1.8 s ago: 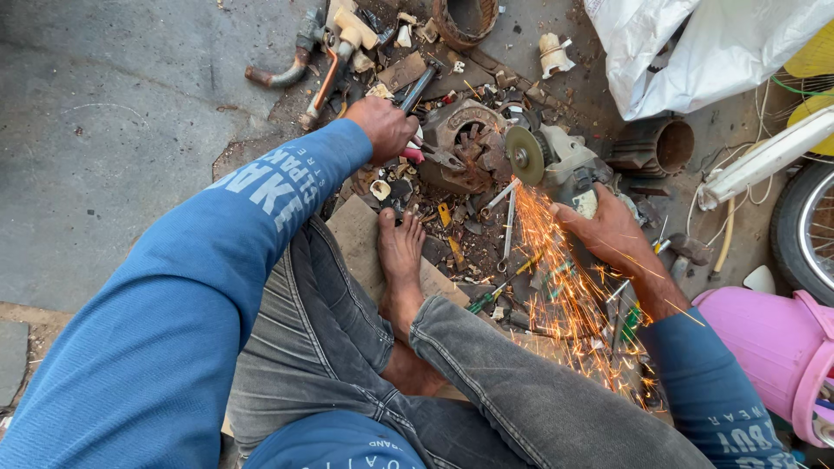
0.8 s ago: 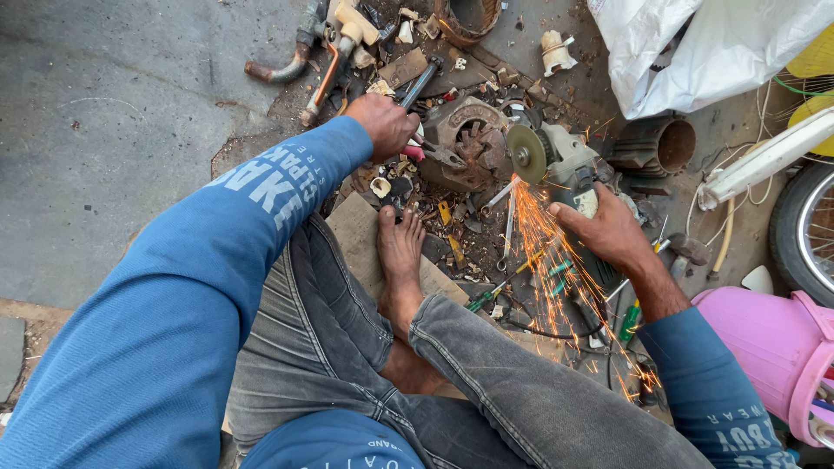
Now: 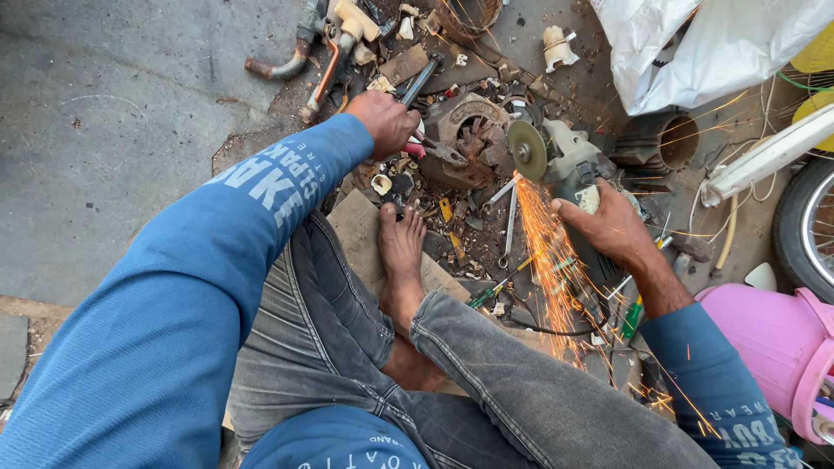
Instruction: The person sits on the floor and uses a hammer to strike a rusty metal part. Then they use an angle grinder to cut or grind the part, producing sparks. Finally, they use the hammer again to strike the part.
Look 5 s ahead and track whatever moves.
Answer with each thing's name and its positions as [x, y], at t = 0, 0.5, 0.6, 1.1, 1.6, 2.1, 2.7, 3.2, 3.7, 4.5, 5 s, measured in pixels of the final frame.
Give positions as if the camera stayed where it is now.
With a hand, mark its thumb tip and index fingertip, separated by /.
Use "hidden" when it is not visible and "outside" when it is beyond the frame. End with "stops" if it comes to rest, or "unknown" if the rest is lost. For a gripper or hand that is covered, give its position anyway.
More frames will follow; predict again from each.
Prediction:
angle grinder: [579, 185] [580, 185] [579, 185] [579, 187] [579, 187] [579, 188] [579, 187] [577, 187] [579, 186] [578, 187] [647, 197]
pliers with pink-red handles: [431, 149] [432, 148] [432, 148] [433, 149] [432, 149] [432, 149] [431, 149] [431, 149] [431, 149] [430, 150] [415, 155]
left hand: [419, 153]/[400, 123] [423, 158]/[401, 125] [422, 159]/[400, 125] [421, 158]/[399, 125] [418, 153]/[397, 124] [421, 158]/[400, 125] [419, 153]/[402, 124] [417, 155]/[395, 125] [417, 155]/[396, 127] [404, 136]/[398, 123] [409, 157]/[389, 129]
right hand: [557, 205]/[573, 190] [556, 208]/[574, 193] [556, 208]/[572, 193] [555, 209]/[574, 194] [557, 209]/[574, 198] [557, 210]/[576, 200] [558, 211]/[577, 198] [557, 210]/[577, 195] [556, 210]/[581, 193] [556, 208]/[573, 196] [640, 214]/[632, 197]

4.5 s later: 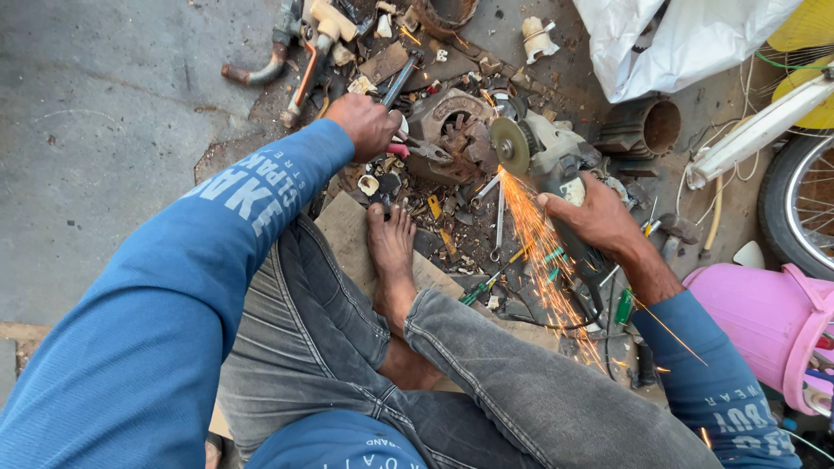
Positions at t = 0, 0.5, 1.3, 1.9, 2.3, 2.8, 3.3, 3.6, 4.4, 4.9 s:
angle grinder: [563, 177] [630, 184] [608, 238] [594, 230] [588, 226] [581, 228] [592, 248] [597, 259] stops
pliers with pink-red handles: [416, 147] [401, 154] [383, 159] [392, 161] [401, 182] [381, 160] [432, 84] [434, 85] [429, 77] [434, 85]
rusty metal part: [465, 139] [462, 144] [447, 157] [459, 152] [464, 150] [469, 150] [466, 154] [459, 159] stops
left hand: [388, 135]/[381, 122] [394, 155]/[373, 129] [372, 155]/[358, 136] [386, 165]/[360, 140] [394, 191]/[364, 174] [374, 165]/[369, 129] [419, 82]/[443, 39] [425, 72]/[453, 50] [423, 57]/[443, 42] [434, 64]/[454, 51]
right hand: [542, 200]/[559, 186] [623, 202]/[616, 185] [600, 246]/[597, 234] [583, 241]/[585, 227] [577, 235]/[580, 223] [566, 238]/[574, 225] [580, 257]/[588, 250] [584, 266]/[588, 265] stops

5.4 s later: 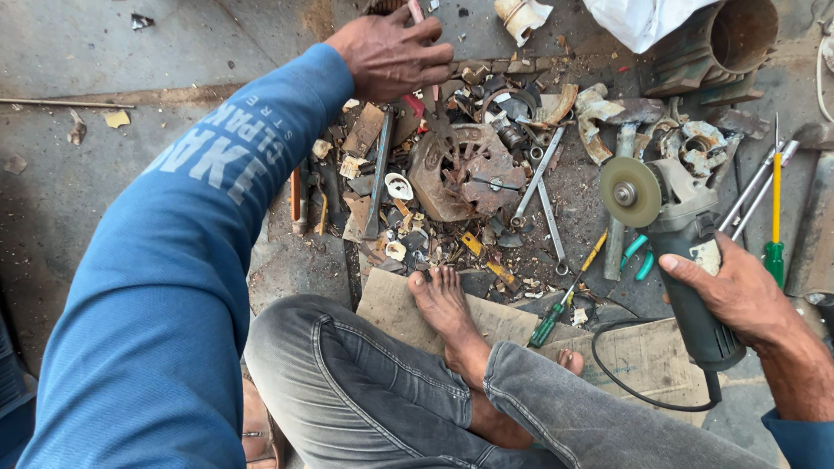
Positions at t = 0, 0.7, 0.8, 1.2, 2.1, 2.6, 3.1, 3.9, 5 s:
angle grinder: [683, 242] [676, 232] [672, 230] [657, 229] [665, 244] [664, 247] [663, 241] [631, 232] [601, 203]
pliers with pink-red handles: [431, 107] [413, 226] [429, 236] [429, 238] [397, 157] [408, 150] [409, 166] [416, 177] [416, 162]
left hand: [421, 80]/[439, 66] [407, 232]/[374, 212] [420, 249]/[389, 239] [425, 254]/[389, 244] [382, 165]/[366, 119] [388, 140]/[395, 101] [395, 164]/[385, 128] [398, 189]/[388, 141] [403, 154]/[394, 133]
right hand: [664, 260]/[678, 255] [658, 248]/[664, 243] [657, 246]/[661, 240] [641, 247]/[651, 234] [647, 258]/[654, 250] [649, 263]/[661, 253] [645, 259]/[651, 248] [617, 253]/[634, 224] [586, 226]/[612, 190]

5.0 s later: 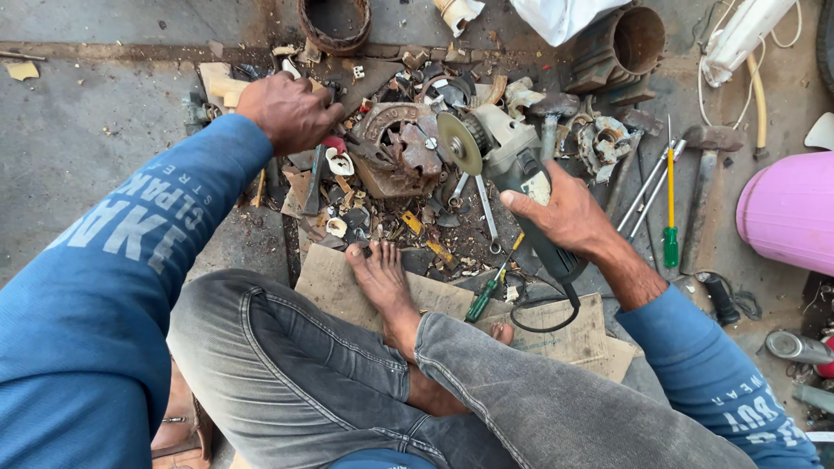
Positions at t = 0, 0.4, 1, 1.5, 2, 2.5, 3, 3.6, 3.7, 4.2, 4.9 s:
angle grinder: [519, 180] [513, 172] [510, 168] [515, 156] stops
right hand: [504, 199]/[530, 171] [498, 192]/[524, 168] [495, 192]/[519, 163] [497, 187]/[536, 149] [501, 186]/[543, 146] [499, 186]/[533, 149] [500, 189]/[541, 148] [500, 191]/[529, 159] [500, 192]/[529, 163] [503, 190]/[534, 161] [500, 191]/[527, 159]

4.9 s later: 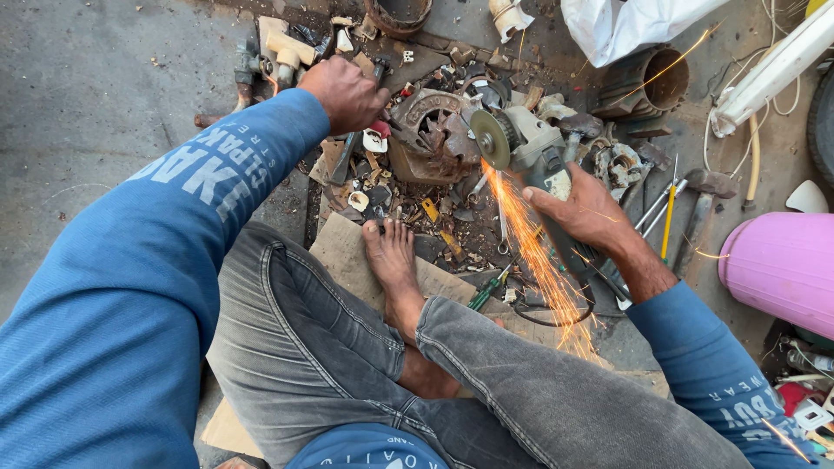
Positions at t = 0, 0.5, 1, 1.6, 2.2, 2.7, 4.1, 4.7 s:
angle grinder: [546, 169] [546, 167] [547, 168] [548, 169] [545, 167] [546, 167] [540, 163] [530, 160]
right hand: [526, 195]/[552, 170] [526, 194]/[549, 169] [527, 193]/[550, 168] [528, 195]/[548, 171] [526, 193]/[553, 169] [527, 192]/[553, 163] [524, 190]/[544, 167] [515, 190]/[534, 166]

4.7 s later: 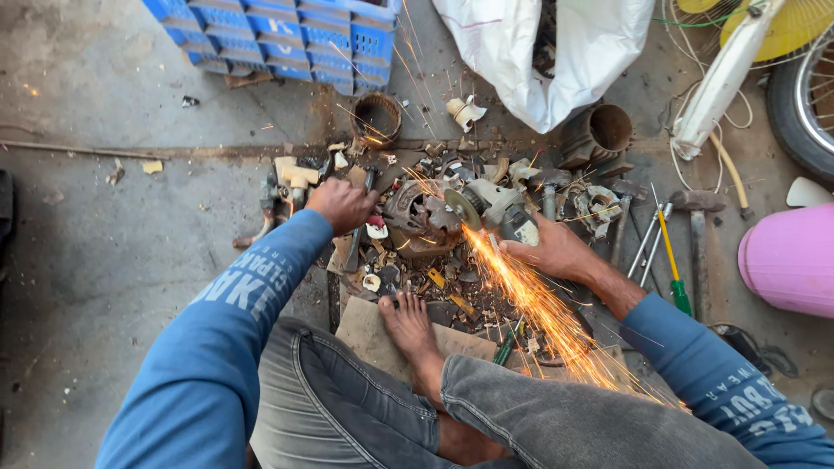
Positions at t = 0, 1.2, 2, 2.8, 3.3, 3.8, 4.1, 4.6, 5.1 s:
angle grinder: [512, 220] [514, 220] [513, 221] [516, 223] [515, 220] [517, 217] [517, 216] [516, 214] [557, 222]
right hand: [504, 248]/[519, 223] [503, 247]/[515, 220] [504, 248]/[521, 224] [504, 248]/[520, 220] [506, 246]/[517, 217] [507, 246]/[517, 216] [507, 245]/[516, 219] [506, 245]/[517, 217] [548, 233]/[550, 220]

